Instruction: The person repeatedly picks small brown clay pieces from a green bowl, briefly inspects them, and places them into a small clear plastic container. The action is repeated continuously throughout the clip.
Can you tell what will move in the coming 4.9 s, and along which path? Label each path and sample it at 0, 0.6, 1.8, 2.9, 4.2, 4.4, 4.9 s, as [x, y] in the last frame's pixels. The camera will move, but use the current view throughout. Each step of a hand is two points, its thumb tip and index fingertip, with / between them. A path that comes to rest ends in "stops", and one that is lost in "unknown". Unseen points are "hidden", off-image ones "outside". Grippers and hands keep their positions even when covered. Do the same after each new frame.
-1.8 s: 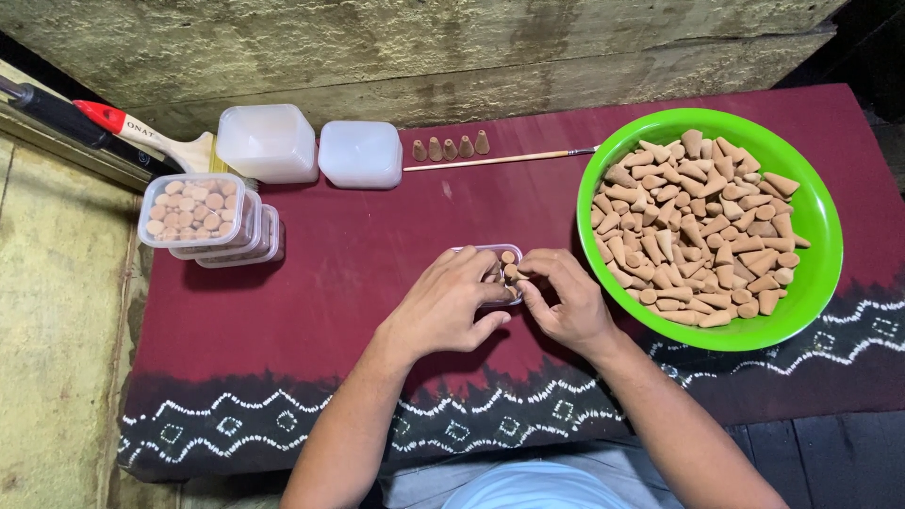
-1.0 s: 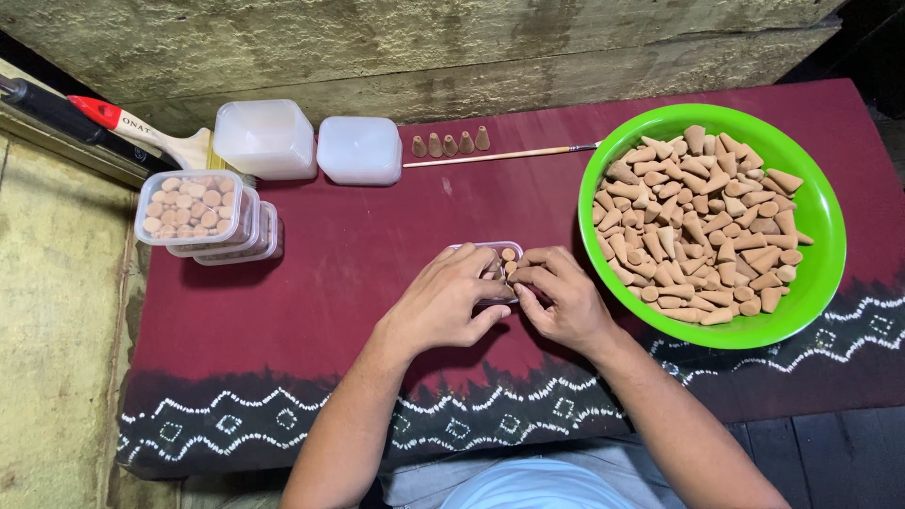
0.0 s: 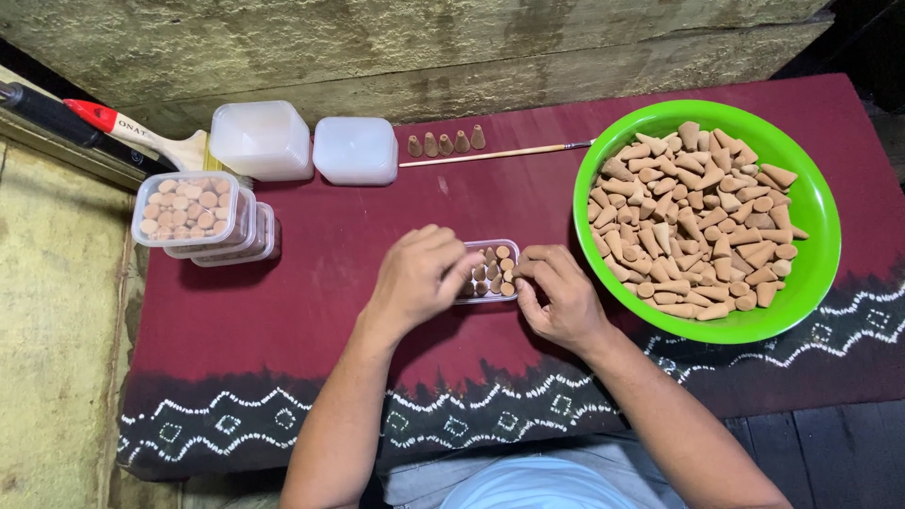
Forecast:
left hand: [481, 261]/[457, 273] [426, 233]/[445, 228] [624, 318]/[598, 280] [612, 306]/[602, 287] [607, 308]/[596, 291] [606, 308]/[596, 290] [631, 348]/[648, 326]
right hand: [518, 277]/[513, 275] [611, 319]/[625, 330] [644, 244]/[673, 195] [661, 251]/[683, 198] [713, 222]/[707, 215] [680, 224]/[690, 206] [680, 225]/[672, 202]

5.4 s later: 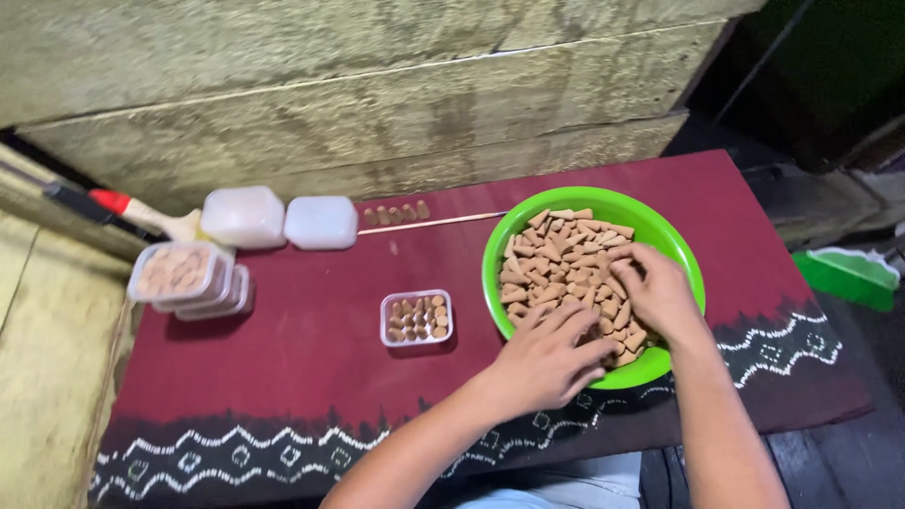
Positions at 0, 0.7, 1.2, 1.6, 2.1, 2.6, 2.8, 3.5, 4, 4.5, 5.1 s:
small brown clay cone: hidden hidden hidden hidden [677, 267] [663, 266] [665, 261] [663, 248] [652, 273] [665, 261] [635, 269]
left hand: [605, 372]/[610, 343] [625, 312]/[640, 261] [603, 246]/[594, 222] [642, 314]/[639, 274] [594, 299]/[617, 279] [556, 235]/[562, 222] [557, 229]/[566, 222] [611, 260]/[607, 252] [616, 278]/[607, 272] [607, 314]/[604, 299] [599, 260]/[609, 250]
right hand: [614, 271]/[605, 260] [642, 232]/[638, 221] [684, 224]/[675, 215] [681, 224]/[675, 213] [674, 266]/[678, 249] [657, 271]/[673, 258] [660, 266]/[668, 252] [657, 252]/[656, 237] [637, 271]/[632, 242] [675, 264]/[684, 234] [631, 287]/[644, 250]

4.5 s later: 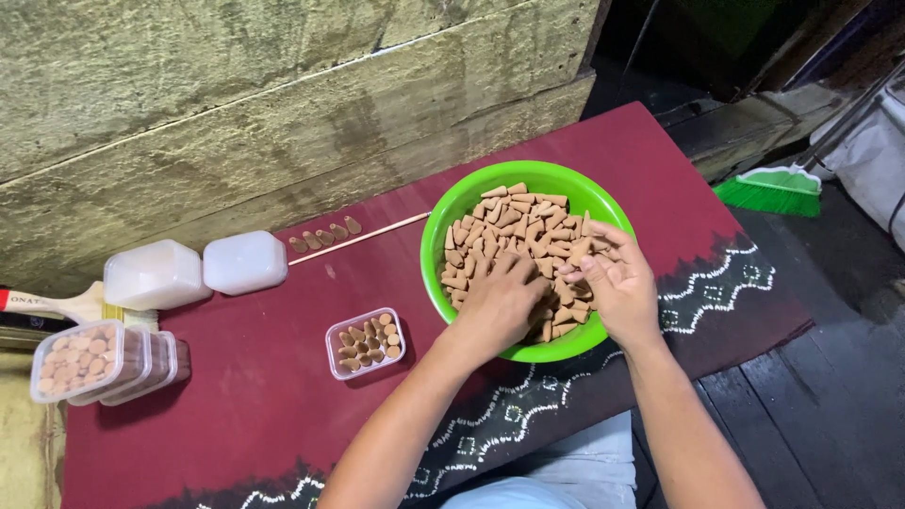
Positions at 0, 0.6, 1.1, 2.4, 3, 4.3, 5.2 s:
small brown clay cone: hidden [521, 264] [527, 276] [436, 243] [510, 262] [503, 266] [297, 347]
small brown clay cone: [578, 253] [553, 266] [543, 277] hidden [529, 264] [532, 262] [572, 250]
left hand: [540, 312]/[534, 298] [515, 267]/[523, 253] [525, 272]/[537, 262] [438, 245]/[444, 235] [501, 263]/[509, 249] [512, 271]/[517, 252] [323, 341]/[322, 317]
right hand: [588, 255]/[591, 222] [553, 285]/[559, 245] [538, 290]/[540, 255] [495, 241]/[487, 238] [530, 271]/[525, 239] [527, 280]/[531, 235] [570, 261]/[572, 237]

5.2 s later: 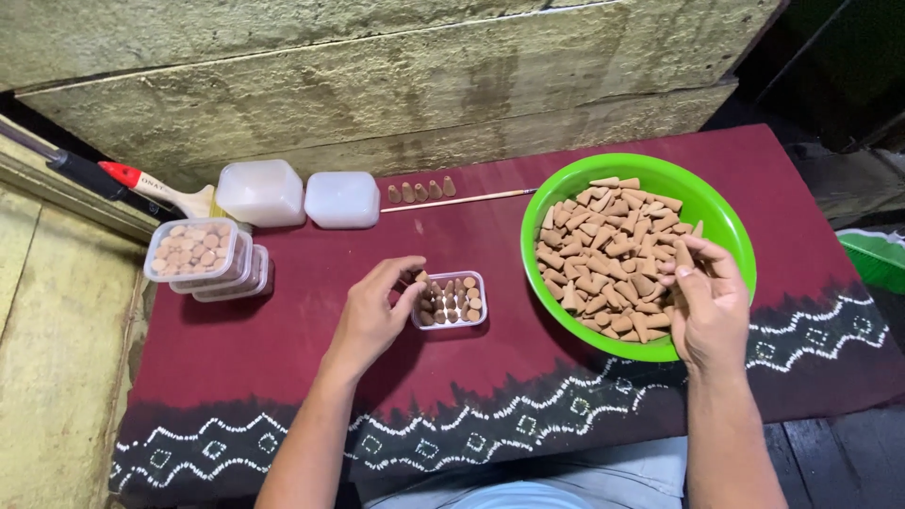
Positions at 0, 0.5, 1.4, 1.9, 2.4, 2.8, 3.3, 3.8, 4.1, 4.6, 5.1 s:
small brown clay cone: [420, 277] [426, 279] hidden hidden hidden [436, 293] stops
small brown clay cone: [683, 256] [685, 254] [684, 257] [685, 258] [685, 259] [676, 257] [652, 264] [589, 292] [544, 286] stops
left hand: [420, 285]/[423, 263] [429, 294]/[434, 277] [435, 296]/[428, 292] [431, 298]/[430, 290] [435, 293]/[430, 290] [422, 280]/[413, 292] [461, 282]/[475, 277] [588, 282]/[586, 277] [537, 280]/[542, 274] [547, 286]/[547, 278] [545, 284]/[544, 276]
right hand: [679, 266]/[685, 242] [681, 263]/[689, 243] [679, 268]/[686, 248] [680, 267]/[686, 250] [682, 267]/[691, 248] [676, 265]/[684, 247] [647, 277]/[667, 270] [591, 302]/[600, 283] [565, 325]/[553, 301] [636, 237]/[622, 211] [575, 300]/[579, 283]

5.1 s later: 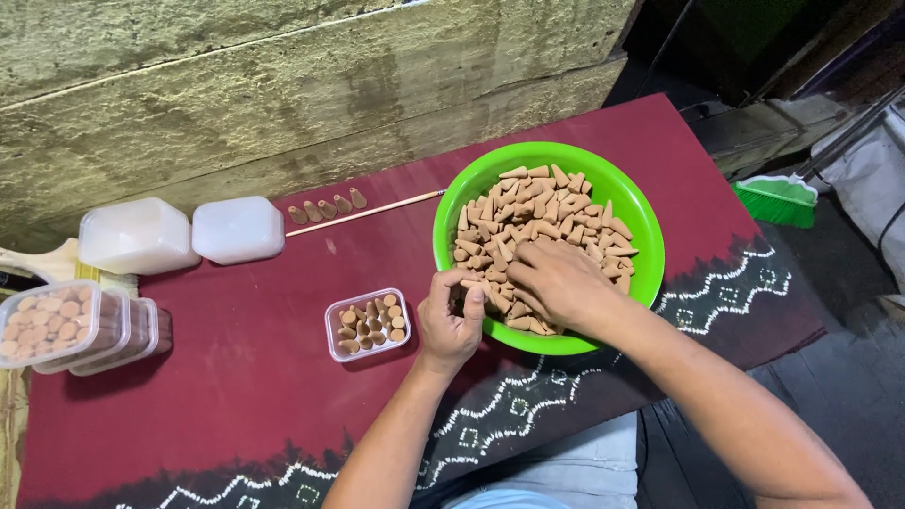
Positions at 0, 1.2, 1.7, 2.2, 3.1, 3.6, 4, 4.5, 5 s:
left hand: [472, 286]/[472, 278] [489, 292]/[480, 280] [491, 293]/[481, 282] [494, 295]/[486, 284] [497, 296]/[484, 287] [495, 294]/[484, 285] [495, 296]/[483, 286] [495, 298]/[486, 286] [462, 294]/[462, 286]
right hand: [511, 292]/[513, 273] [586, 268]/[569, 263] [523, 273]/[500, 259] [563, 226]/[556, 204] [567, 294]/[568, 291] [479, 262]/[466, 239] [532, 300]/[525, 275] [573, 228]/[564, 209] [517, 306]/[506, 279]

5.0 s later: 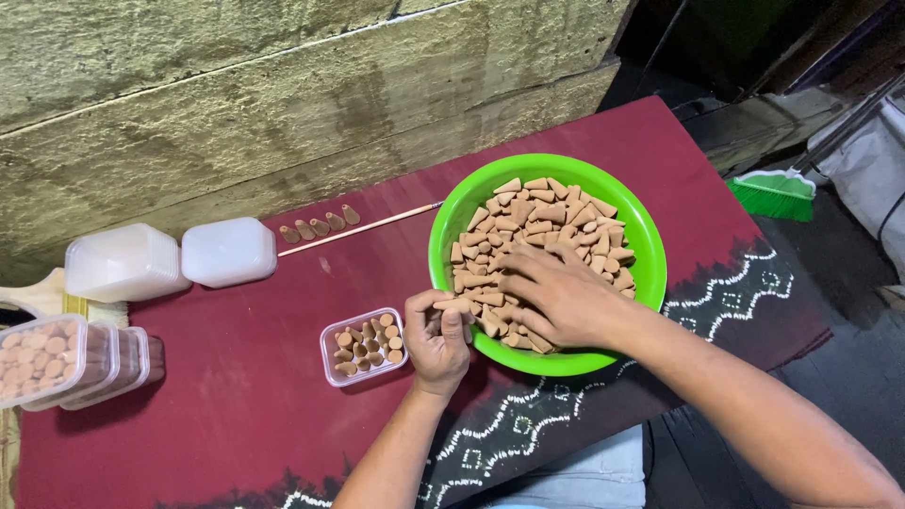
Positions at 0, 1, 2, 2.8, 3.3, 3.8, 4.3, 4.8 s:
small brown clay cone: [451, 305] [488, 214] [487, 215] [488, 214] [494, 218] stops
small brown clay cone: hidden [511, 194] [517, 203] [513, 217] [509, 223] stops
left hand: [451, 308]/[451, 298] [490, 218]/[490, 215] [485, 221]/[482, 205] [485, 215]/[494, 206] [489, 218]/[499, 211] [489, 220]/[497, 212] [490, 220]/[498, 214] [500, 226]/[494, 220]
right hand: [509, 317]/[497, 289] [517, 203]/[509, 188] [513, 212]/[513, 186] [515, 225]/[510, 201] [513, 226]/[509, 204] [512, 226]/[510, 205] [512, 227]/[510, 205] [507, 232]/[509, 208]

